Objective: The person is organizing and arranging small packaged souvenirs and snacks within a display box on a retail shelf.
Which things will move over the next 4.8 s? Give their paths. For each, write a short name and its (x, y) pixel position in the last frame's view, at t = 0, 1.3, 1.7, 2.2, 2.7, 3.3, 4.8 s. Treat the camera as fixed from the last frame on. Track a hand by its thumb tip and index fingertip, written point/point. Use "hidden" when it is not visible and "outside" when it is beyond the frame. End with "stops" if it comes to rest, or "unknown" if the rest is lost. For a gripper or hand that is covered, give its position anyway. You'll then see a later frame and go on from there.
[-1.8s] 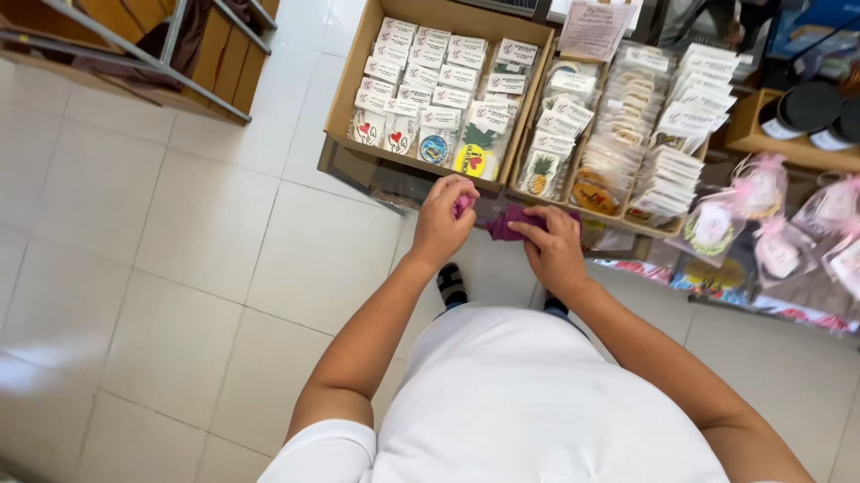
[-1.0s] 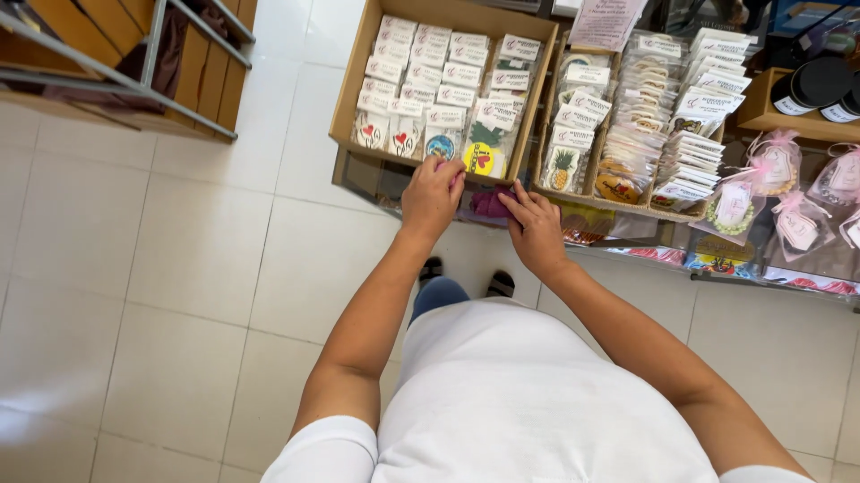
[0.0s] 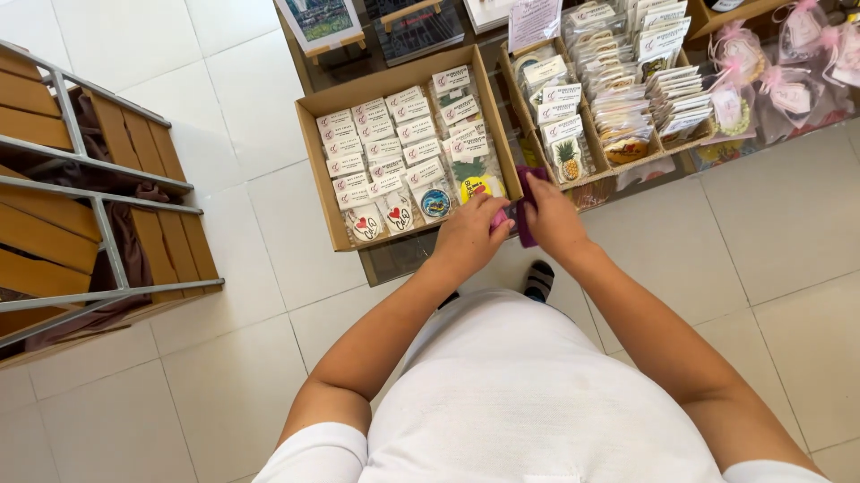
pink cloth: (499, 219) (503, 196) (505, 223) (541, 207) (584, 218) (563, 208) (350, 239)
purple cloth: (529, 201) (549, 187) stops
left hand: (511, 225)/(506, 204) (492, 206)/(493, 177) (494, 220)/(498, 201) (546, 236)/(546, 190) (588, 234)/(585, 214) (605, 218)/(553, 171) (333, 193)/(358, 215)
right hand: (528, 203)/(531, 175) (503, 199)/(499, 187) (519, 204)/(525, 201) (551, 206)/(554, 201) (645, 153)/(654, 142) (571, 204)/(562, 191) (425, 207)/(425, 190)

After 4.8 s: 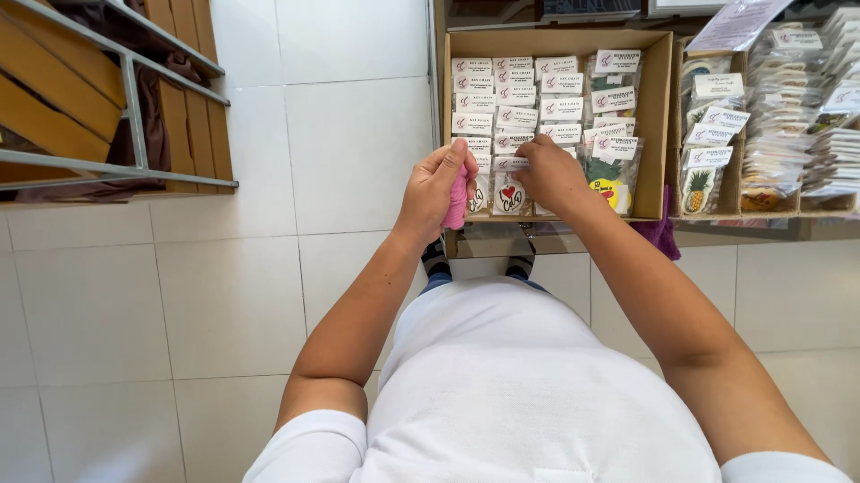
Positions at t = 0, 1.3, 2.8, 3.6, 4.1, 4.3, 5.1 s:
pink cloth: (458, 196) (471, 197) (533, 165) (497, 156) (441, 155) (432, 155) (437, 149)
packaged red-heart magnet: (509, 186) (516, 169) (582, 165) (584, 186) (597, 181) stops
left hand: (458, 141)/(473, 172) (473, 149)/(483, 161) (561, 167)/(553, 152) (520, 163)/(516, 154) (465, 151)/(464, 146) (456, 147)/(456, 142) (462, 141)/(464, 135)
right hand: (516, 176)/(520, 159) (518, 160)/(522, 142) (586, 153)/(584, 132) (595, 163)/(596, 132) (479, 168)/(488, 126) (472, 170)/(486, 129) (483, 164)/(490, 152)

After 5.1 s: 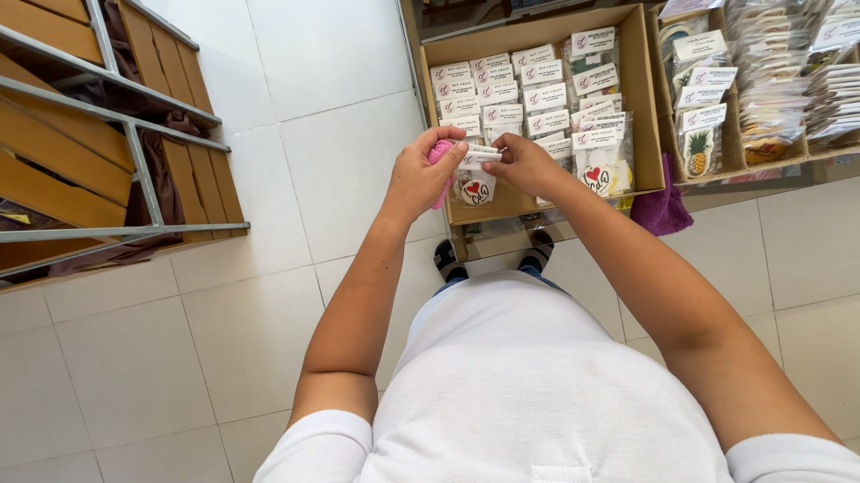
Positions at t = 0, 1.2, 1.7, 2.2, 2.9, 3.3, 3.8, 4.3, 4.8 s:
pink cloth: (441, 158) (525, 192) (520, 176) (432, 176) (434, 179) (435, 183) (435, 187) (502, 176) (507, 180)
packaged red-heart magnet: (476, 177) (596, 163) (604, 171) (615, 168) stops
packaged red-heart magnet: hidden (470, 155) (470, 155) (470, 155) (477, 164) (478, 167) (479, 160) (568, 146) (558, 169)
left hand: (464, 146)/(464, 141) (560, 174)/(549, 162) (553, 168)/(543, 155) (438, 137)/(442, 132) (445, 149)/(450, 140) (448, 149)/(453, 139) (453, 157)/(456, 149) (530, 156)/(527, 143) (536, 161)/(526, 157)
right hand: (486, 167)/(491, 155) (585, 144)/(588, 135) (610, 143)/(621, 112) (483, 151)/(485, 128) (477, 158)/(481, 113) (481, 159)/(483, 125) (479, 161)/(483, 144) (570, 141)/(571, 119) (551, 168)/(554, 135)

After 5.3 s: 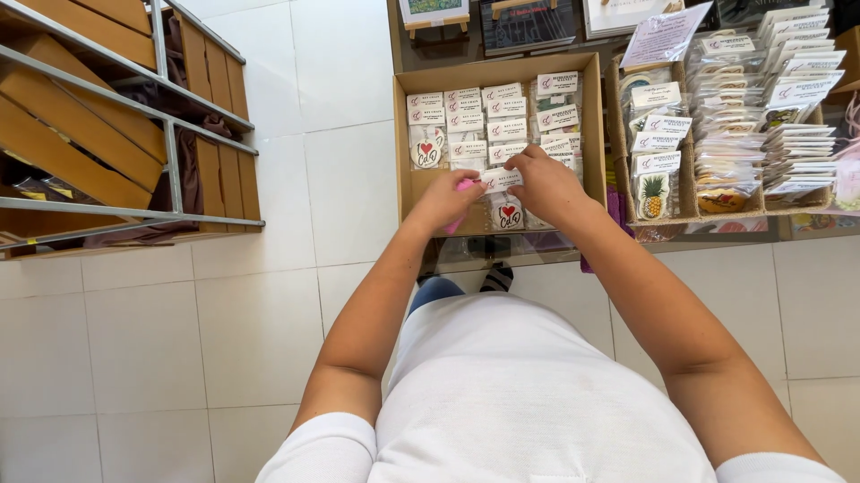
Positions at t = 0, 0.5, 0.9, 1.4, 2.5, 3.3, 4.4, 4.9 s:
pink cloth: (461, 201) (399, 151) (376, 147) (369, 144) (464, 195) (454, 182) (385, 147) (394, 153)
packaged red-heart magnet: (427, 140) (427, 140) (439, 155) (438, 157) (509, 175) (507, 182) (485, 186) (485, 186)
packaged red-heart magnet: hidden hidden hidden hidden (423, 114) (423, 114) (437, 127) (449, 129)
left hand: (486, 188)/(479, 182) (389, 103)/(412, 112) (384, 107)/(402, 115) (382, 107)/(399, 114) (494, 179)/(500, 173) (480, 163)/(481, 159) (395, 116)/(409, 112) (410, 122)/(422, 122)
right hand: (511, 194)/(510, 168) (452, 152)/(458, 127) (437, 157)/(456, 109) (445, 156)/(450, 134) (523, 175)/(529, 161) (521, 169)/(524, 145) (443, 123)/(459, 108) (460, 113)/(474, 106)

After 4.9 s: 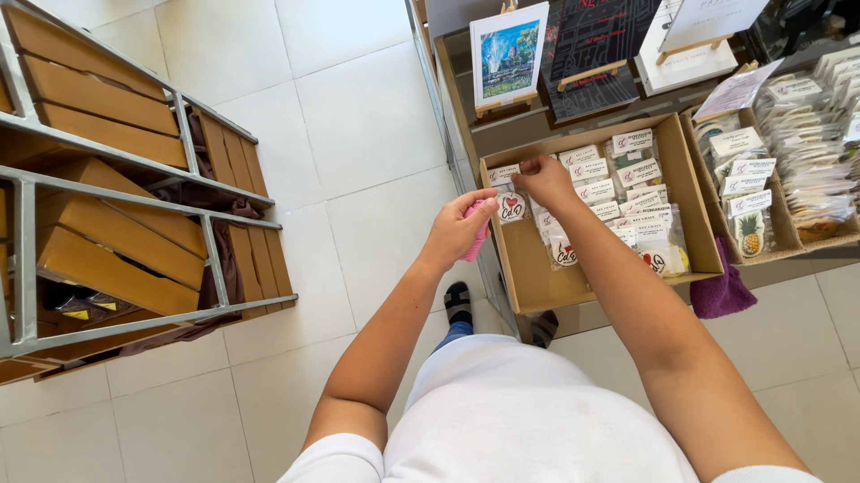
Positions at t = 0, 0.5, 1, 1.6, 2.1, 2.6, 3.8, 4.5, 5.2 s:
pink cloth: (476, 229) (478, 233) (491, 222) (536, 220) (555, 225) (555, 225) (540, 227) (508, 205) (505, 244)
packaged red-heart magnet: (508, 195) (504, 201) (552, 186) (644, 205) (666, 223) (621, 254) (626, 263) (643, 258) (643, 258)
left hand: (494, 201)/(499, 196) (496, 205)/(501, 199) (484, 185)/(499, 200) (538, 207)/(545, 196) (563, 225)/(572, 208) (563, 220)/(568, 201) (547, 213)/(549, 200) (510, 217)/(515, 188) (500, 245)/(509, 237)
right hand: (513, 177)/(525, 169) (505, 192)/(518, 183) (567, 182)/(559, 174) (658, 201)/(651, 188) (672, 215)/(664, 205) (622, 246)/(615, 239) (634, 251)/(644, 235) (533, 244)/(535, 221) (519, 252)/(523, 228)

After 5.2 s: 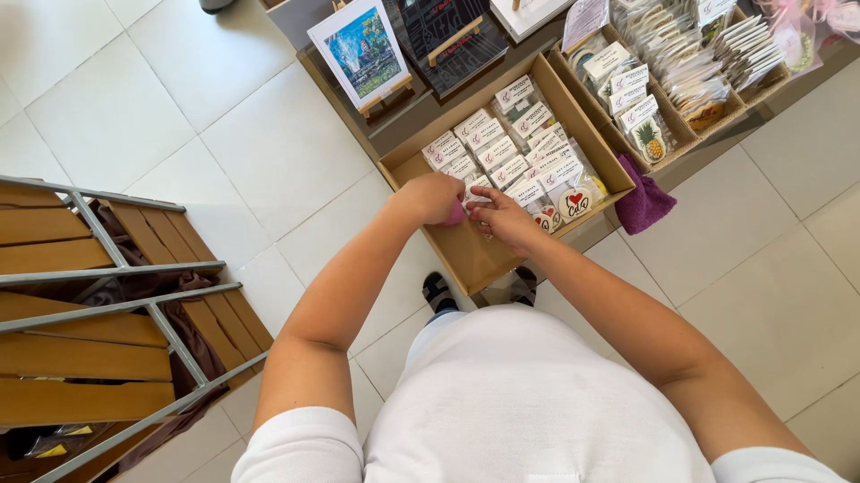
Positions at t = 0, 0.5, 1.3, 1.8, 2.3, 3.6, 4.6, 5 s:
pink cloth: (456, 211) (483, 130) (456, 194) (503, 233) (503, 249) (536, 210) (508, 209) (499, 196)
left hand: (451, 213)/(457, 203) (464, 136)/(489, 121) (449, 189)/(453, 189) (495, 232)/(497, 230) (502, 250)/(509, 249) (528, 222)/(518, 198) (517, 202)/(518, 203) (512, 183)/(523, 175)
right hand: (474, 214)/(471, 191) (482, 202)/(478, 178) (511, 195)/(507, 177) (565, 218)/(555, 205) (557, 223)/(545, 212) (560, 209)/(546, 201) (560, 201)/(561, 194) (575, 201)/(580, 179)

